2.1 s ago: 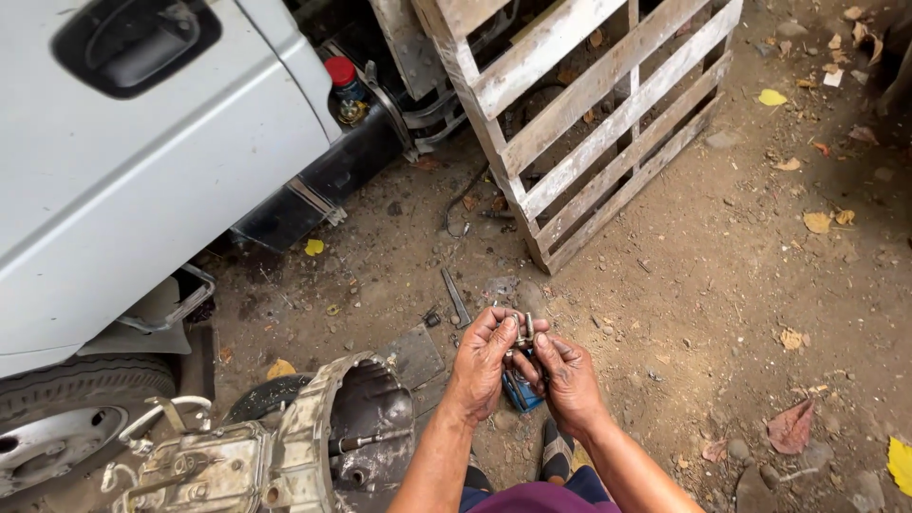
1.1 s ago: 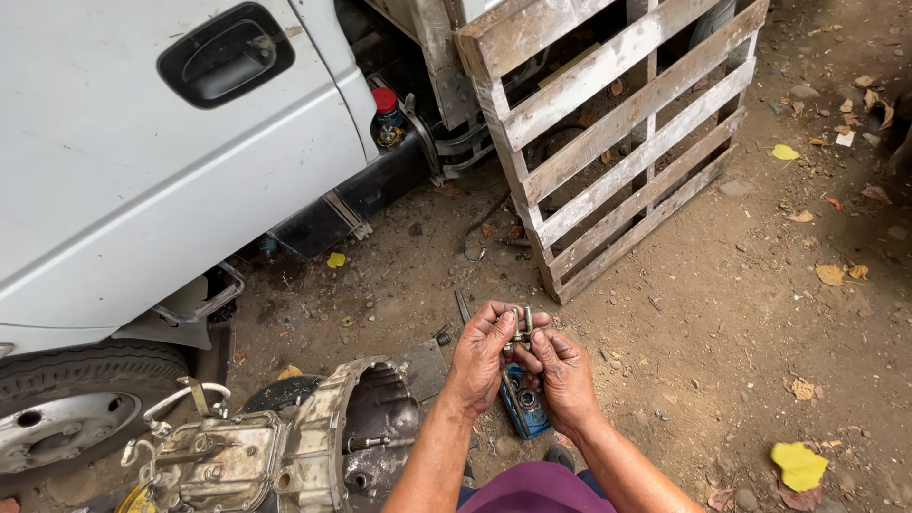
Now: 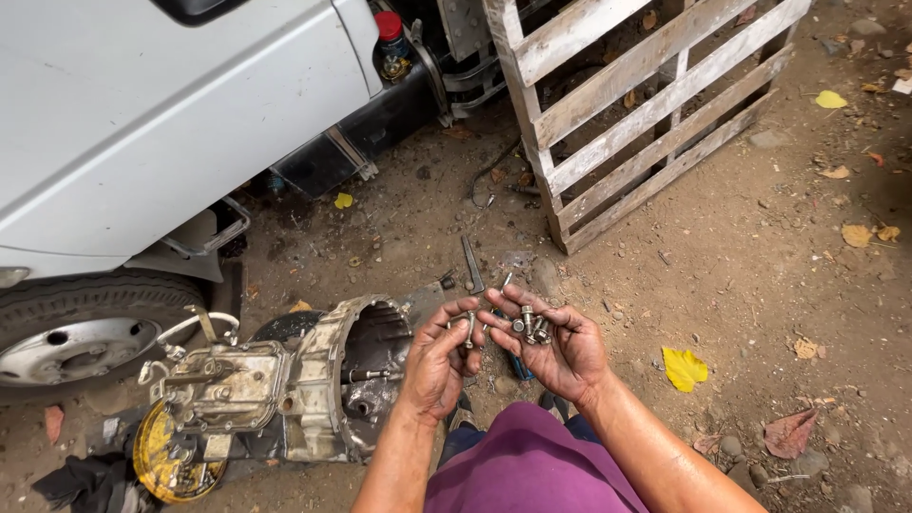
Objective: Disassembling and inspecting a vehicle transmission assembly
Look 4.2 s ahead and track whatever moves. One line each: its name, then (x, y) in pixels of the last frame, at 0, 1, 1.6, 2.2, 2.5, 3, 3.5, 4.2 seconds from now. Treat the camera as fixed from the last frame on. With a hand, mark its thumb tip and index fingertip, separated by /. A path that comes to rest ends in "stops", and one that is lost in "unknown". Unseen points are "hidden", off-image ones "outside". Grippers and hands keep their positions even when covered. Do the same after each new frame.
handful of metal bolts: (532, 326) (439, 380) (301, 482) (264, 483) (269, 454) (223, 483) (184, 508) (216, 458)
single metal bolt: (469, 329) (401, 413) (303, 474) outside (231, 480) outside outside (169, 484)
left hand: (464, 320)/(471, 304) (417, 410)/(412, 391) (278, 511)/(272, 494) (224, 509)/(231, 502) (220, 491)/(234, 479) (199, 504)/(209, 512) outside (160, 476)/(175, 464)
right hand: (552, 312)/(508, 285) (436, 374)/(411, 350) (281, 473)/(270, 457) (244, 472)/(234, 456) (249, 435)/(239, 444) (213, 474)/(223, 480) (161, 491)/(168, 497) (201, 450)/(202, 450)

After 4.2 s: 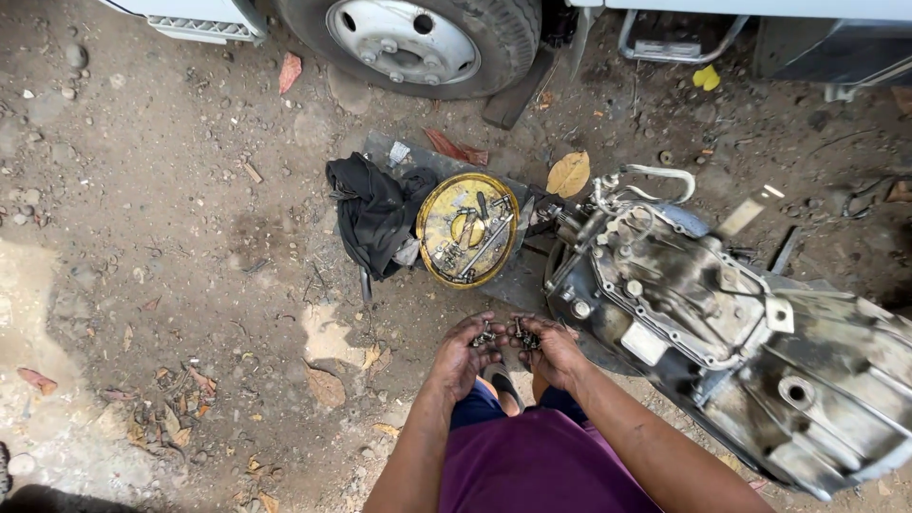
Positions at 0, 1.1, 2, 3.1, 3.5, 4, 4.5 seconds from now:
handful of metal bolts: (524, 338) (489, 277) stops
left hand: (481, 324)/(492, 317) (485, 286)/(485, 269) (470, 320)/(471, 313) (477, 321)/(479, 318) (463, 336)/(466, 330) (485, 330)/(488, 324) (515, 313)/(518, 310)
right hand: (523, 322)/(516, 318) (500, 267)/(501, 268) (607, 275)/(595, 267) (664, 206)/(662, 195) (654, 218)/(645, 211) (650, 213)/(637, 210) (652, 219)/(636, 208)

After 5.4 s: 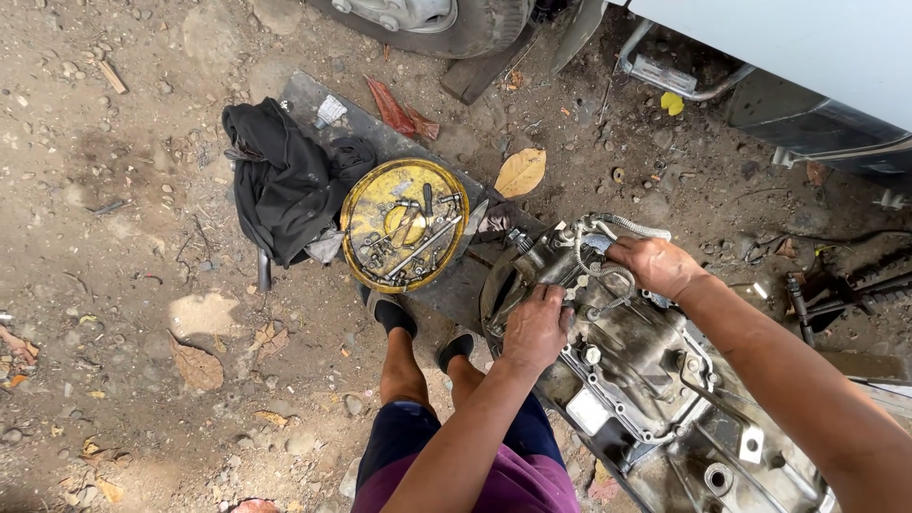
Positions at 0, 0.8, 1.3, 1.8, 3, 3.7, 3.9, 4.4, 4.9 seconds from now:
right hand: (613, 265)/(608, 259) (619, 265)/(609, 256) (618, 264)/(608, 258) (616, 269)/(609, 253) (607, 264)/(616, 267) (608, 263)/(624, 273) (598, 254)/(606, 260) (606, 263)/(609, 267) (609, 266)/(615, 266)

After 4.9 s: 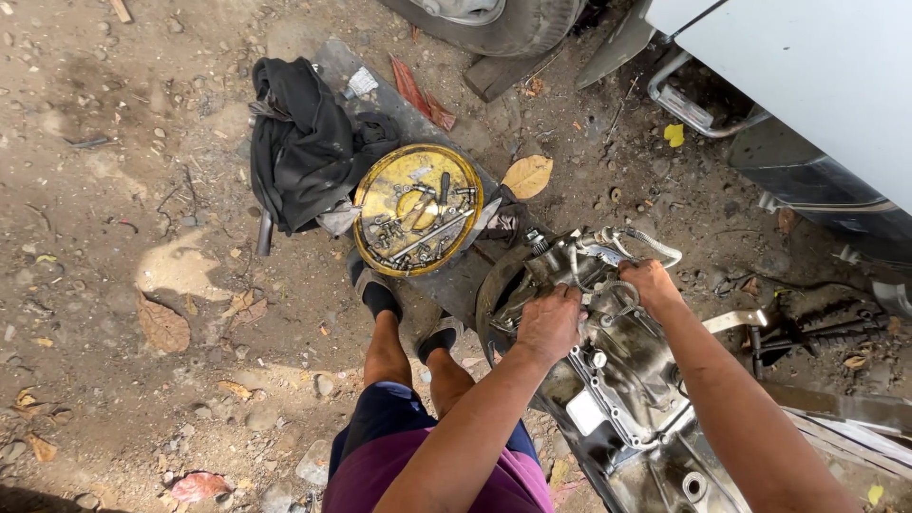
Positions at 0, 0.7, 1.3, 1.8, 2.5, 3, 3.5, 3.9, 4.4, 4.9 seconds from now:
left hand: (583, 317)/(572, 305) (586, 313)/(572, 306) (585, 312)/(573, 303) (581, 311)/(570, 300) (570, 315)/(570, 299) (564, 315)/(558, 308) (356, 370)/(348, 359) (398, 358)/(393, 345) (326, 370)/(317, 360) (255, 326)/(249, 316)
right hand: (620, 279)/(625, 280) (616, 266)/(628, 281) (621, 264)/(633, 279) (618, 262)/(630, 275) (614, 266)/(614, 266) (616, 255)/(638, 258) (625, 262)/(630, 268) (624, 263)/(633, 265) (701, 256)/(688, 271) (542, 298)/(560, 322)

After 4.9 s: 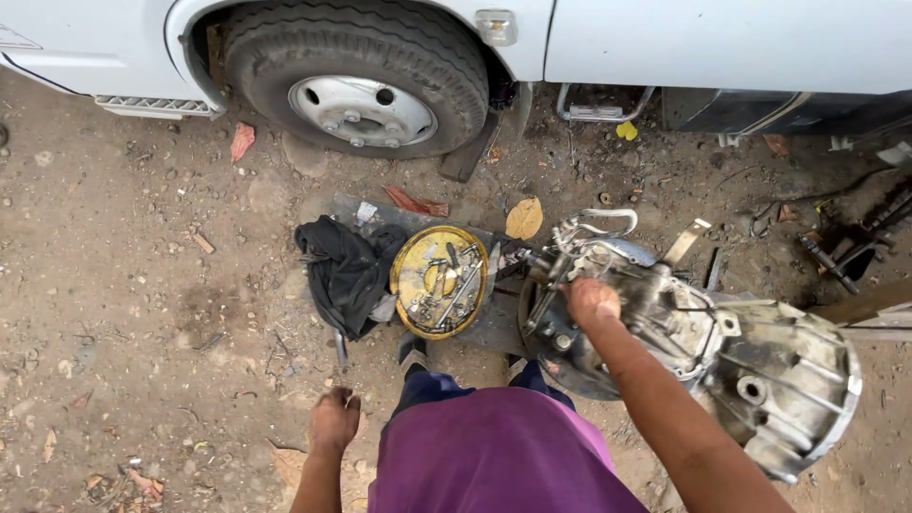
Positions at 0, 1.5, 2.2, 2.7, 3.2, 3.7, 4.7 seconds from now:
left hand: (354, 400)/(348, 396) (292, 399)/(289, 395) (308, 383)/(304, 379) (307, 384)/(304, 380) (312, 378)/(310, 375) stops
right hand: (564, 287)/(590, 301) (591, 296)/(595, 291) (574, 283)/(592, 288) (577, 283)/(597, 290) (582, 292)/(592, 290) (580, 289)/(594, 289) (588, 292)/(603, 305)

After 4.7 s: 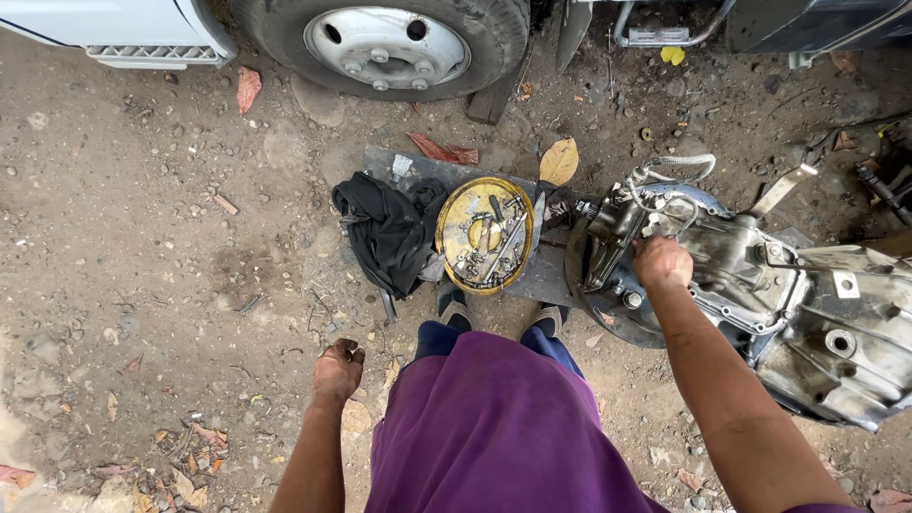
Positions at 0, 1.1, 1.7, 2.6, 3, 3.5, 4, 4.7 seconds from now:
left hand: (363, 355)/(358, 351) (365, 353)/(360, 348) (368, 352)/(362, 348) (375, 350)/(370, 346) (410, 330)/(406, 326) (495, 269)/(487, 260) (492, 258)/(495, 247) (497, 271)/(487, 278)
right hand: (640, 246)/(655, 258) (632, 243)/(646, 245) (636, 250)/(650, 261) (621, 239)/(648, 249) (635, 243)/(651, 243) (643, 226)/(661, 247) (638, 212)/(655, 235) (643, 228)/(654, 236)

